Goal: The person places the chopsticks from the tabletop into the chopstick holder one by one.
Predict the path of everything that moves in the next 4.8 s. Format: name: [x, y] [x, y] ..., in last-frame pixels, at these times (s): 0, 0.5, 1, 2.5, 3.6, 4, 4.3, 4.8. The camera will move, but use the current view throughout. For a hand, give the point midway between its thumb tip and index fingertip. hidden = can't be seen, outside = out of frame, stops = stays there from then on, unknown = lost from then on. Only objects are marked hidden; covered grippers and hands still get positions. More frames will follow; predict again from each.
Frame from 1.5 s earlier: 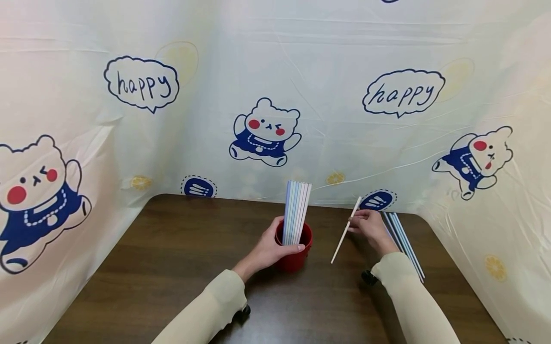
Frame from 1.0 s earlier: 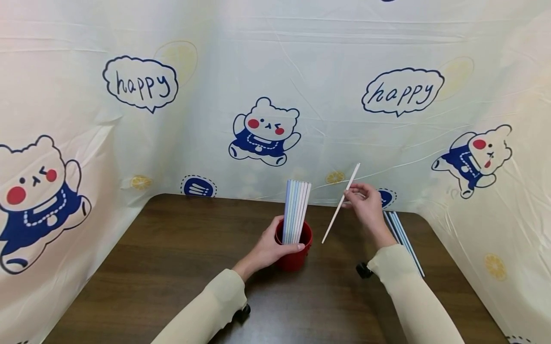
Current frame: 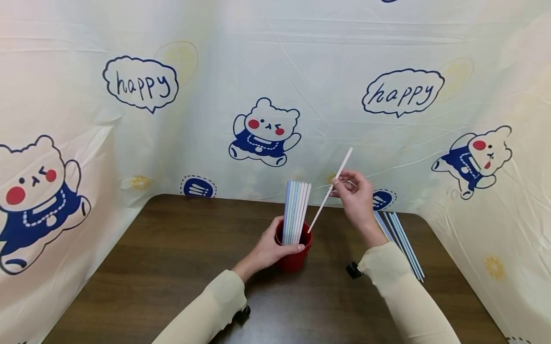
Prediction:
pale pink chopstick: [330, 190] [313, 209] [305, 216] hidden hidden hidden hidden hidden
pale green chopstick: hidden [390, 244] [390, 244] hidden [385, 240] [373, 243] [364, 244] [355, 245]
right hand: [328, 179] [308, 201] [298, 213] [347, 213] [366, 230] [364, 229] [359, 234] [349, 234]

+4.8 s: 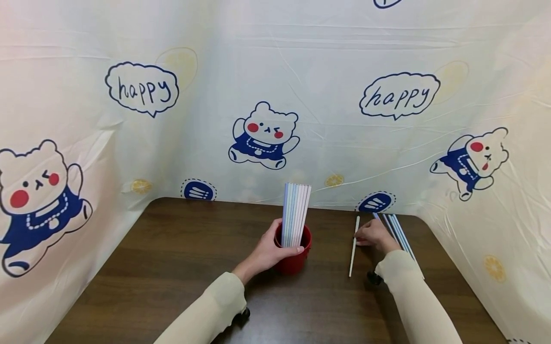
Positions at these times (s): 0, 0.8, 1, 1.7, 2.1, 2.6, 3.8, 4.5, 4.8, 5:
pale green chopstick: [354, 247] [342, 213] [342, 203] [333, 192] [319, 203] [309, 213] hidden hidden hidden hidden
right hand: [349, 236] [340, 201] [340, 191] [331, 180] [316, 191] [302, 206] [309, 203] [347, 210] [364, 222] [371, 230]

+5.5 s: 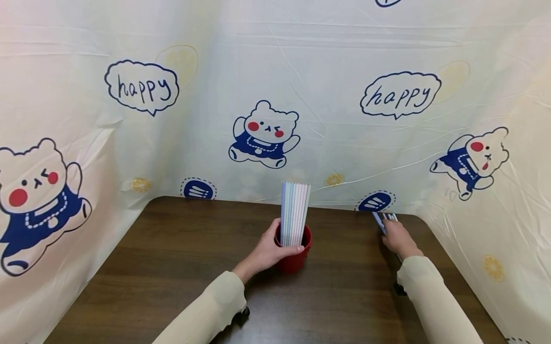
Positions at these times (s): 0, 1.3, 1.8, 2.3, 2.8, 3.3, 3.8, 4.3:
periwinkle blue chopstick: [383, 230] [372, 247] [358, 246] [344, 221] [340, 197] [321, 201] [308, 216] [307, 215]
right hand: [378, 234] [365, 234] [352, 236] [340, 211] [335, 187] [315, 195] [299, 217] [302, 214]

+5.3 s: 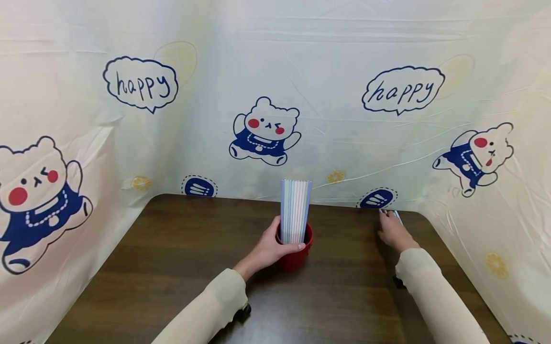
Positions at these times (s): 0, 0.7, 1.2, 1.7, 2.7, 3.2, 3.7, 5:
periwinkle blue chopstick: hidden [387, 242] [381, 247] [355, 241] [340, 191] [319, 201] [309, 210] hidden
right hand: [373, 224] [376, 232] [376, 235] [349, 231] [338, 181] [312, 196] [301, 207] [330, 196]

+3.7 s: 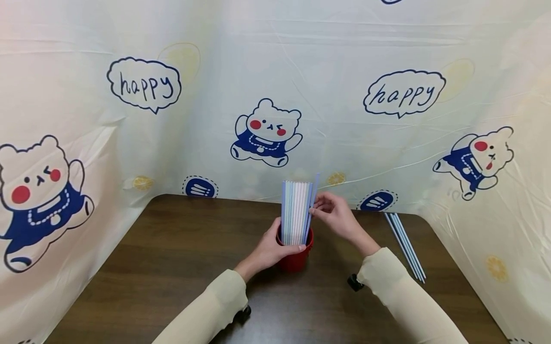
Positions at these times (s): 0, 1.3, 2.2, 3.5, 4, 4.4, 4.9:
periwinkle blue chopstick: [402, 246] [402, 246] [402, 246] [388, 246] [370, 247] [353, 235] [357, 205]
right hand: [302, 208] [331, 197] [379, 228] [379, 236] [361, 237] [344, 222] [343, 191]

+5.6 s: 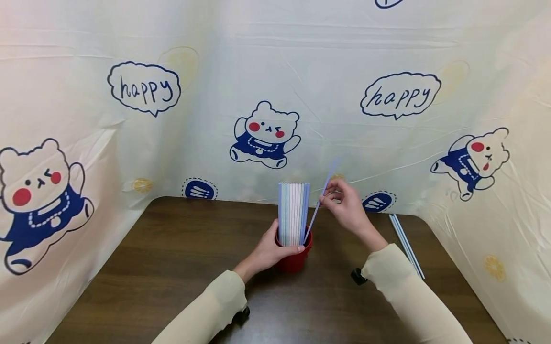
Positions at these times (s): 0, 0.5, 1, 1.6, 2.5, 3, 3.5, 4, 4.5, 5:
periwinkle blue chopstick: [320, 202] [304, 217] hidden hidden hidden hidden hidden hidden hidden hidden
pale green chopstick: [406, 247] [406, 247] [406, 247] [406, 247] [406, 247] [406, 247] [402, 244] [385, 239] [379, 243] [354, 242]
right hand: [314, 195] [295, 217] [303, 210] [357, 207] [392, 236] [390, 233] [384, 233] [377, 235] [368, 236] [345, 233]

